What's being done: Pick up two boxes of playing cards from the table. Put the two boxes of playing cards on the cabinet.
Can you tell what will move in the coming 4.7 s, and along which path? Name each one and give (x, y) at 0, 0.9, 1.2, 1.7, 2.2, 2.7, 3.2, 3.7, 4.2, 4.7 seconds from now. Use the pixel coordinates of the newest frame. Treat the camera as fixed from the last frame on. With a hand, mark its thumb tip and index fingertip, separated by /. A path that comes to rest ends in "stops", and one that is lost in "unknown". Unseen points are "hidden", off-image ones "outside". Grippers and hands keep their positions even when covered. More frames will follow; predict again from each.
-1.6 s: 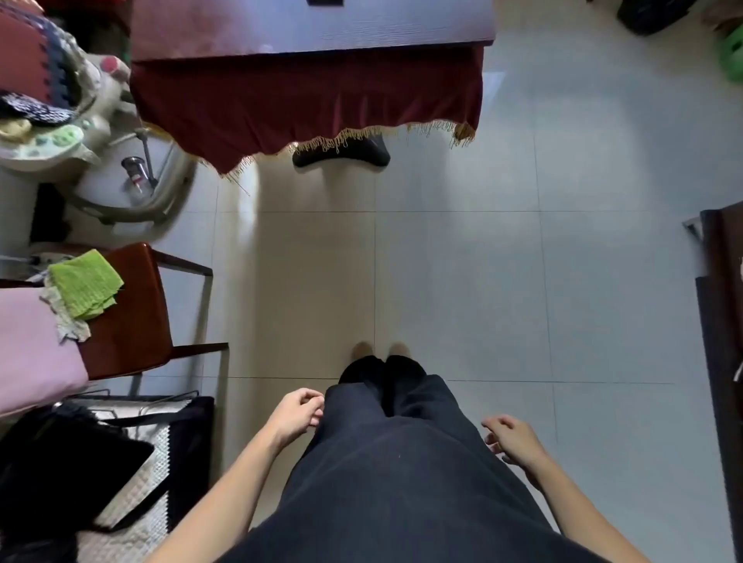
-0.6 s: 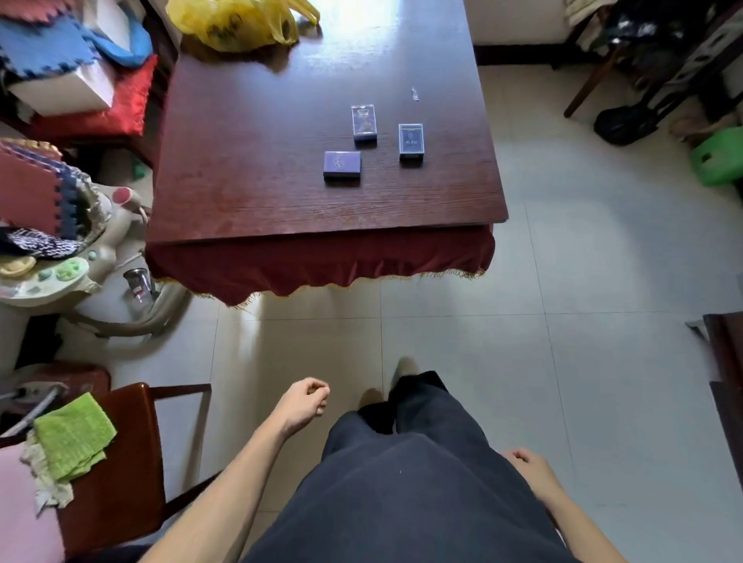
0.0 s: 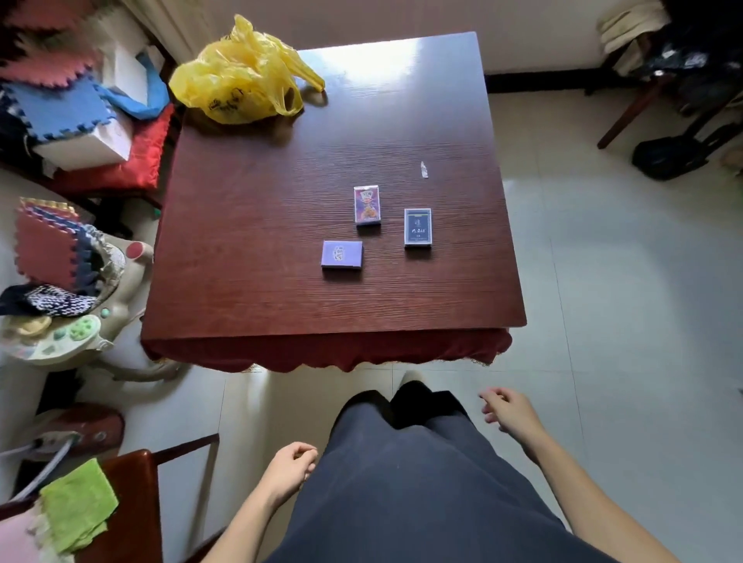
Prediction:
lavender playing card box: (341, 254) (341, 254) (343, 254) (338, 252) (345, 290) (358, 340) (465, 360) (613, 453) outside outside
dark blue playing card box: (418, 228) (418, 228) (418, 221) (416, 226) (442, 284) (477, 383) (539, 520) outside outside outside
left hand: (311, 459)/(317, 462) (368, 253)/(326, 230) (360, 257)/(348, 236) (349, 262)/(348, 253) (342, 281)/(345, 267) (369, 319)/(370, 332) (493, 352)/(490, 364) (670, 465)/(640, 464) outside outside
right hand: (484, 400)/(481, 407) (398, 227)/(425, 205) (396, 229)/(414, 206) (401, 234)/(416, 212) (440, 281)/(445, 265) (491, 364)/(469, 369) (572, 530)/(539, 503) outside outside outside

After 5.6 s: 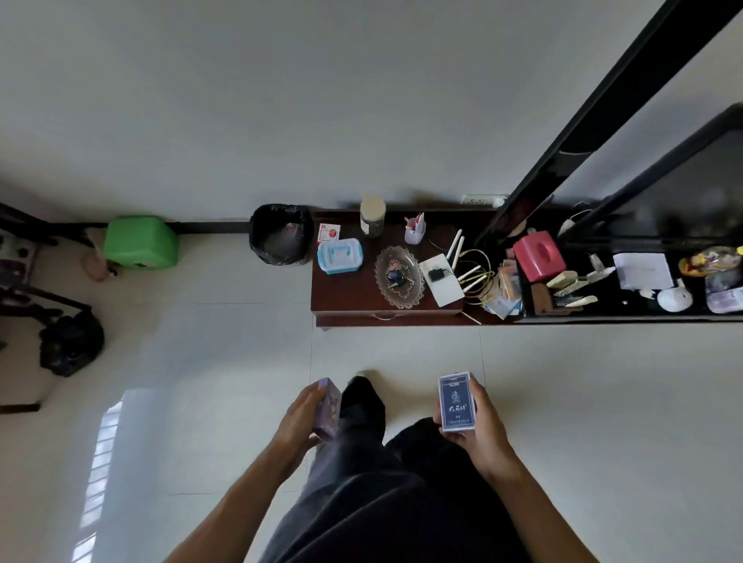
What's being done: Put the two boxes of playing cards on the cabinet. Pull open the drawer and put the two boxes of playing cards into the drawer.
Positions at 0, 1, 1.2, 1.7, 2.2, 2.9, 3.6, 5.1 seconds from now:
lavender playing card box: (326, 409) (347, 331) (350, 329) (334, 309) (332, 293) stops
dark blue playing card box: (456, 402) (412, 317) (407, 317) (371, 303) (352, 290) stops
dark wooden drawer with metal handle: (388, 315) (388, 315) (388, 315) (388, 315) (388, 315) (388, 315) (385, 316) (387, 358)
left hand: (327, 390)/(334, 397) (345, 321)/(346, 318) (348, 321)/(348, 317) (338, 307)/(331, 297) (340, 297)/(329, 285) (312, 301)/(304, 297) (319, 304)/(318, 305) (316, 304)/(312, 303)
right hand: (467, 384)/(444, 395) (417, 307)/(404, 309) (409, 310)/(396, 311) (369, 305)/(367, 296) (347, 300)/(352, 283) (370, 320)/(371, 315) (389, 333)/(386, 322) (388, 376)/(387, 364)

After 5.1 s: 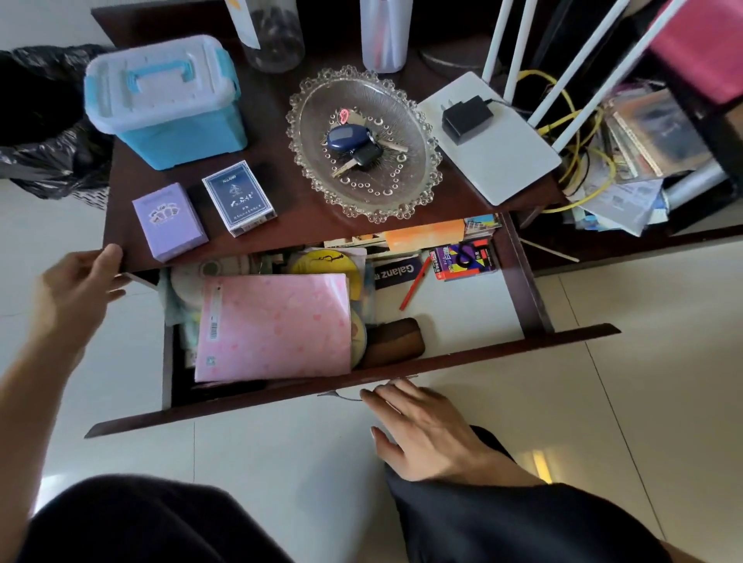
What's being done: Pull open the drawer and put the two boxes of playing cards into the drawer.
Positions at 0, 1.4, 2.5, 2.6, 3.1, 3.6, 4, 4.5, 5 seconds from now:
lavender playing card box: (169, 221) (165, 209) (394, 320) (394, 318) (411, 317) (431, 314) (465, 324) (455, 333) (474, 327)
dark blue playing card box: (239, 197) (226, 194) (480, 300) (478, 300) (477, 295) stops
left hand: (111, 249)/(122, 256) (187, 212)/(151, 193) (409, 343)/(411, 284) (412, 342)/(406, 279) (417, 345)/(416, 301) (438, 327)/(429, 299) (474, 324)/(465, 310) (446, 338)/(456, 320) (455, 326)/(441, 296)
right hand: (376, 434)/(368, 394) (198, 214)/(222, 179) (485, 322)/(448, 272) (487, 316)/(459, 270) (488, 312)/(471, 273) (505, 305)/(482, 280) (474, 307)/(467, 269) (476, 279)/(471, 272) (478, 273)/(468, 260)

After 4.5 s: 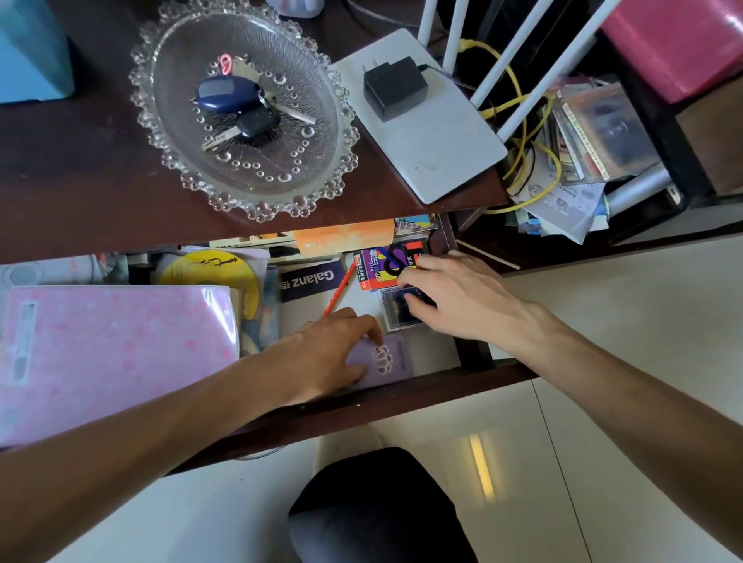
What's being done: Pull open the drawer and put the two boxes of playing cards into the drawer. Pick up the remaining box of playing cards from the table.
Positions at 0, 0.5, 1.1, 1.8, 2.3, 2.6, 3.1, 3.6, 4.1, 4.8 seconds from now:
lavender playing card box: (378, 361) (402, 355) (427, 349) (427, 345) (427, 345) (427, 345) (427, 345) hidden hidden hidden
left hand: (366, 369)/(380, 345) (377, 356)/(364, 313) (396, 359)/(394, 337) (382, 330)/(384, 303) (187, 380)/(198, 383) unknown
right hand: (405, 294)/(402, 284) (408, 287)/(398, 269) (411, 292)/(396, 279) (414, 300)/(410, 300) (421, 299)/(424, 311) unknown

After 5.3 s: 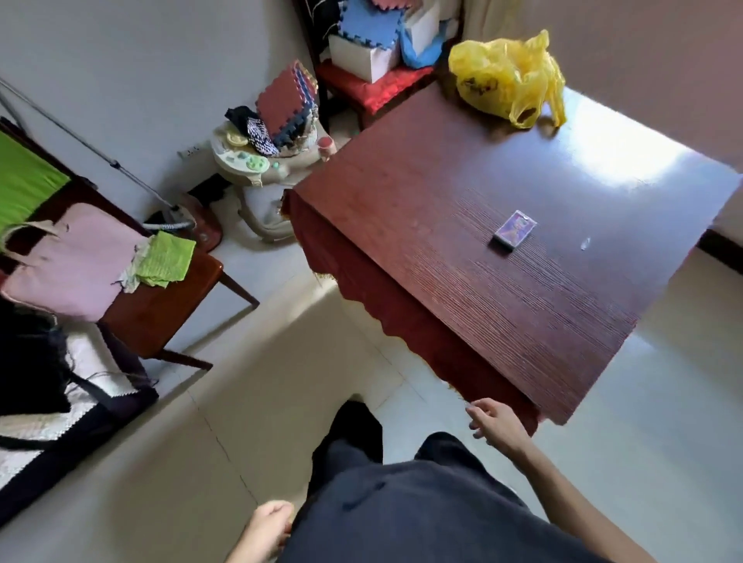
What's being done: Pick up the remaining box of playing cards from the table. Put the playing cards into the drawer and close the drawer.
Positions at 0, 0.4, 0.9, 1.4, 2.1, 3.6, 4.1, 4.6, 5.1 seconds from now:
pink and purple cartoon playing card box: (515, 229) (515, 229) (515, 229) (521, 229) (516, 242) (318, 559) outside outside outside
left hand: (289, 516)/(294, 522) (324, 317)/(327, 320) (346, 285)/(347, 289) (342, 237)/(345, 240) (330, 247)/(332, 250) (407, 386)/(403, 390) (444, 507)/(438, 505) outside outside
right hand: (471, 412)/(467, 417) (474, 472)/(468, 479) (477, 321)/(472, 319) (503, 212)/(535, 218) (499, 230)/(524, 225) outside/(337, 555) outside outside outside

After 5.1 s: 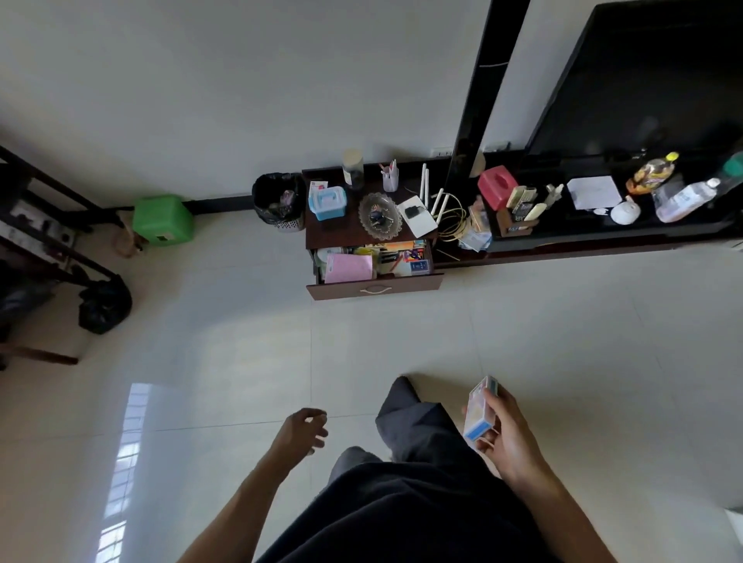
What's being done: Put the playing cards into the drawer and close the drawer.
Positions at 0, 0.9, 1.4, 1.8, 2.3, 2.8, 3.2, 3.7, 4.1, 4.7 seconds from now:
pink and purple cartoon playing card box: (481, 407) (416, 225) (423, 205) (422, 238) (405, 261) (413, 272) stops
left hand: (323, 422)/(327, 423) (291, 253)/(296, 260) (338, 252)/(343, 252) (358, 275)/(360, 273) (366, 283)/(362, 283) (368, 283)/(363, 284) (368, 282)/(364, 282) (369, 282)/(364, 283) (360, 283)/(358, 281) (324, 285)/(304, 288)
right hand: (484, 395)/(481, 386) (419, 214)/(420, 219) (425, 196)/(425, 200) (421, 232)/(423, 233) (404, 262)/(401, 253) (413, 279)/(406, 271) (415, 279)/(407, 275) (410, 277)/(407, 277) (414, 271)/(415, 269) (428, 277)/(433, 282)

